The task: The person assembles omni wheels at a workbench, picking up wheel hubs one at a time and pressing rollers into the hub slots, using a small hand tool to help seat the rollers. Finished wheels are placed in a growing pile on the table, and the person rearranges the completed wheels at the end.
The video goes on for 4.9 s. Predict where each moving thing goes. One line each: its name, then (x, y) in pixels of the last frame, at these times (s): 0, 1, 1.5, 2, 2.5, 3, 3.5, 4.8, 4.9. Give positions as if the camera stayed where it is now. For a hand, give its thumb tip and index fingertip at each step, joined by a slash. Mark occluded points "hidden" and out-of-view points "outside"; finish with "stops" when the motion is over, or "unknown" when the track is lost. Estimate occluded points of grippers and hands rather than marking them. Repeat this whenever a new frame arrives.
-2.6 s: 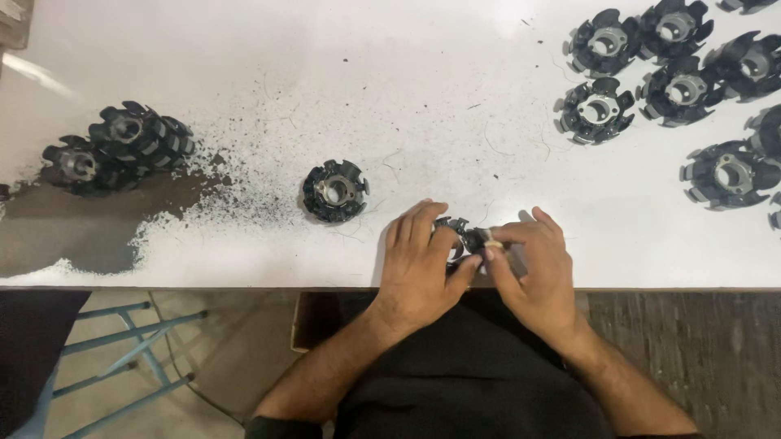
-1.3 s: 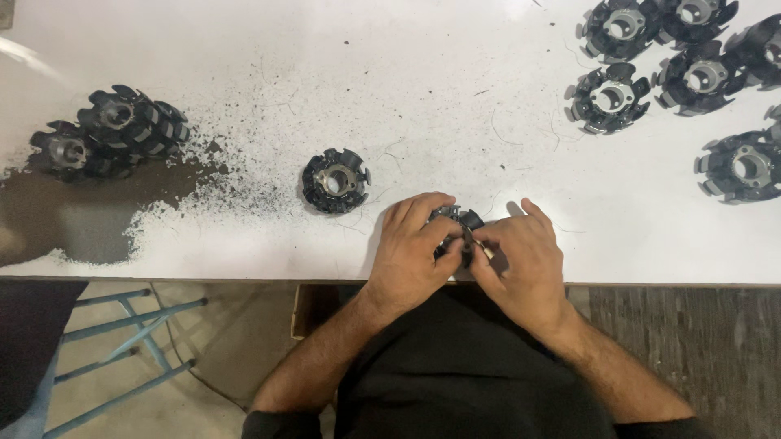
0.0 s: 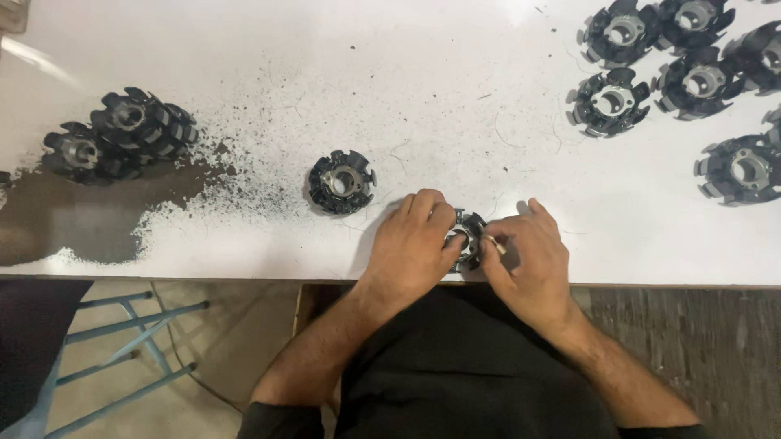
small hand blade tool: (495, 244) (510, 242) (510, 244) (508, 253) (496, 261) (475, 261) (590, 231) (472, 253) (472, 252)
black slotted wheel hub: (458, 240) (477, 245) (477, 245) (479, 254) (473, 256) (466, 261) (607, 180) stops
black slotted wheel hub: (342, 182) (342, 182) (342, 182) (342, 182) (342, 182) (342, 182) (340, 179) (444, 238) (445, 237)
left hand: (455, 239)/(447, 219) (468, 236)/(463, 212) (463, 233)/(464, 220) (468, 235)/(467, 221) (450, 249)/(453, 233) (451, 263)/(449, 247) (365, 215)/(319, 126) (446, 241)/(438, 234) (444, 239)/(436, 236)
right hand: (488, 241)/(493, 232) (496, 239)/(503, 230) (498, 243)/(504, 234) (495, 252)/(501, 241) (483, 261)/(489, 251) (473, 273)/(476, 259) (580, 226)/(594, 223) (464, 252)/(466, 240) (463, 252)/(465, 240)

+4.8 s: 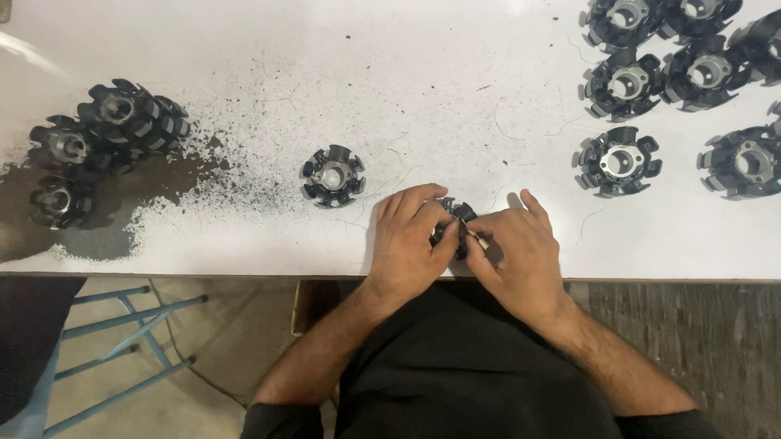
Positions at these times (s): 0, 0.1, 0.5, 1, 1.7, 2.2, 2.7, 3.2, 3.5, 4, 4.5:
small hand blade tool: (480, 240) (480, 240) (468, 241) (481, 241) (479, 254) (468, 253) (461, 247) (526, 244) (629, 217) (484, 246) (475, 249)
black slotted wheel hub: (448, 228) (449, 227) (448, 228) (446, 235) (450, 244) (448, 243) (450, 241) (501, 235) (601, 215) stops
black slotted wheel hub: (332, 176) (332, 176) (332, 176) (332, 176) (332, 176) (332, 176) (332, 176) (332, 176) (357, 190) (439, 240) (441, 243)
left hand: (453, 229)/(446, 222) (451, 227)/(443, 224) (444, 228)/(439, 224) (437, 224)/(435, 210) (437, 234)/(435, 221) (429, 237)/(430, 224) (431, 239)/(429, 229) (413, 232)/(398, 214) (388, 219)/(334, 148) (448, 248)/(437, 234) (430, 274)/(432, 251)
right hand: (472, 240)/(474, 228) (471, 240)/(473, 228) (464, 243)/(465, 231) (473, 240)/(479, 229) (467, 255)/(471, 242) (459, 256)/(460, 243) (455, 253)/(457, 241) (512, 241)/(517, 232) (619, 218)/(633, 217) (476, 247)/(480, 235) (466, 251)/(474, 236)

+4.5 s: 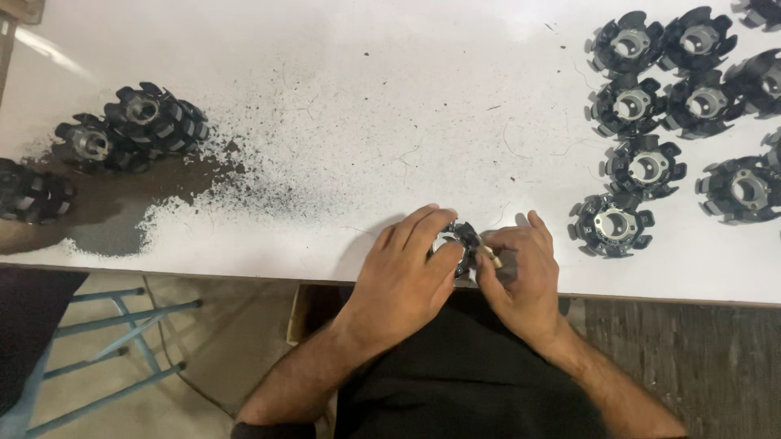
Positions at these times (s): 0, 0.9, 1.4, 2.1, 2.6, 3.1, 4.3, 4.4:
small hand blade tool: (489, 255) (481, 258) (473, 258) (486, 257) (478, 269) (480, 267) (537, 254) (572, 240)
black slotted wheel hub: (454, 250) (451, 246) (452, 250) (449, 254) (452, 258) (457, 258) (513, 247) (547, 236)
left hand: (448, 275)/(451, 254) (455, 246)/(449, 240) (445, 248)/(446, 242) (439, 242)/(439, 231) (441, 251)/(442, 235) (446, 251)/(441, 239) (412, 196)/(382, 153) (386, 95)/(336, 29)
right hand: (480, 257)/(489, 243) (472, 260)/(474, 247) (467, 265)/(467, 253) (477, 257)/(481, 245) (469, 267)/(473, 258) (469, 268)/(474, 257) (522, 250)/(531, 239) (560, 240)/(571, 231)

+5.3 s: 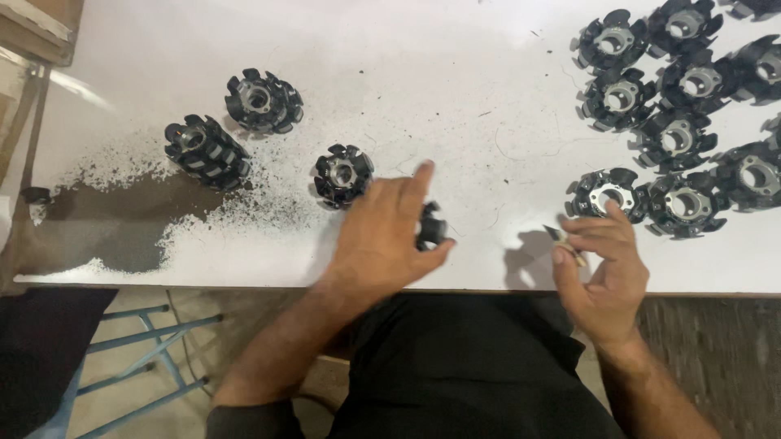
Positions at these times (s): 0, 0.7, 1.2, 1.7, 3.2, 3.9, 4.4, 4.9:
small hand blade tool: (567, 246) (498, 246) (492, 238) (487, 253) (501, 243) (498, 244) (491, 255) (482, 255)
black slotted wheel hub: (419, 228) (459, 239) (449, 240) (454, 236) (452, 239) (459, 244) stops
left hand: (443, 252)/(417, 172) (465, 252)/(450, 238) (453, 268)/(454, 240) (454, 240)/(450, 227) (440, 234)/(429, 219) (448, 232)/(449, 223) (454, 239)/(454, 226) (440, 243)/(441, 232)
right hand: (559, 246)/(574, 237) (490, 247)/(496, 237) (484, 239)/(491, 228) (477, 253)/(481, 238) (490, 242)/(499, 232) (486, 243)/(491, 235) (480, 256)/(486, 243) (472, 256)/(475, 242)

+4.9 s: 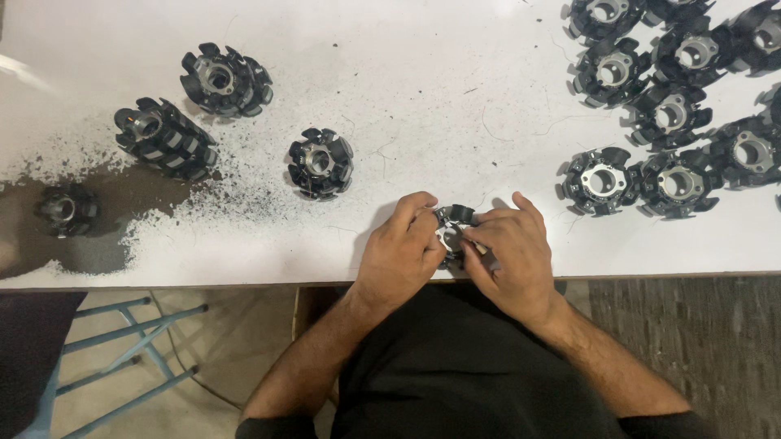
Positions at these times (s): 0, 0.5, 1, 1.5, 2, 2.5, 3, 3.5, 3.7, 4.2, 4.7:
small hand blade tool: (476, 245) (470, 244) (557, 188) (515, 230) (494, 242) (488, 242) (485, 270) (480, 263) (484, 261) (472, 261) (487, 254)
black slotted wheel hub: (450, 237) (450, 236) (508, 167) (551, 115) stops
black slotted wheel hub: (320, 162) (320, 162) (320, 162) (332, 176) (448, 245) (446, 250) (452, 253) (451, 250) (454, 248) (450, 249) (447, 253)
left hand: (432, 234)/(432, 222) (432, 235)/(430, 226) (361, 211)/(338, 192) (361, 206)/(318, 123) (470, 273)/(435, 220) (414, 279)/(403, 260) (451, 256)/(448, 241) (458, 254)/(451, 244) (455, 249)/(449, 240) (446, 249)/(443, 240) (442, 249)/(430, 232)
right hand: (465, 246)/(468, 232) (460, 243)/(463, 232) (537, 179)/(549, 176) (512, 236)/(523, 226) (488, 245)/(499, 231) (478, 241)/(485, 231) (477, 268)/(481, 255) (473, 263)/(477, 252) (476, 262)/(478, 250) (468, 264)/(467, 253) (479, 252)/(484, 241)

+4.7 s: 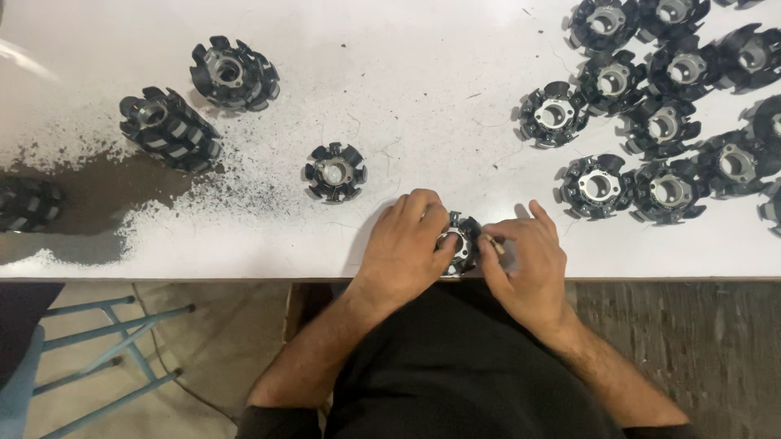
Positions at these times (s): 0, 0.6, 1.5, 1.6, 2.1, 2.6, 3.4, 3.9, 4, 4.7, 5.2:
small hand blade tool: (493, 244) (494, 243) (482, 250) (483, 249) (476, 252) (498, 238) (611, 173) (497, 241) (496, 238) (483, 240) (484, 234)
black slotted wheel hub: (454, 243) (451, 246) (452, 249) (453, 249) (455, 246) (483, 239) (645, 111) stops
black slotted wheel hub: (333, 172) (333, 172) (333, 172) (333, 172) (333, 172) (333, 172) (424, 221) (451, 240) (448, 239) (450, 230) (456, 226)
left hand: (449, 239)/(439, 221) (447, 234)/(451, 220) (447, 240)/(450, 224) (443, 241)/(445, 225) (442, 240)/(440, 230) (456, 255)/(456, 243) (452, 253)/(416, 188) (439, 248)/(431, 243) (413, 253)/(405, 250) (448, 229)/(447, 214) (456, 224)/(453, 213)
right hand: (485, 242)/(491, 231) (483, 242)/(489, 231) (473, 253)/(476, 239) (473, 255)/(477, 240) (466, 256)/(470, 242) (492, 236)/(494, 226) (608, 180)/(621, 174) (485, 241)/(492, 229) (486, 240)/(495, 227) (471, 238)/(478, 227) (475, 235)/(481, 221)

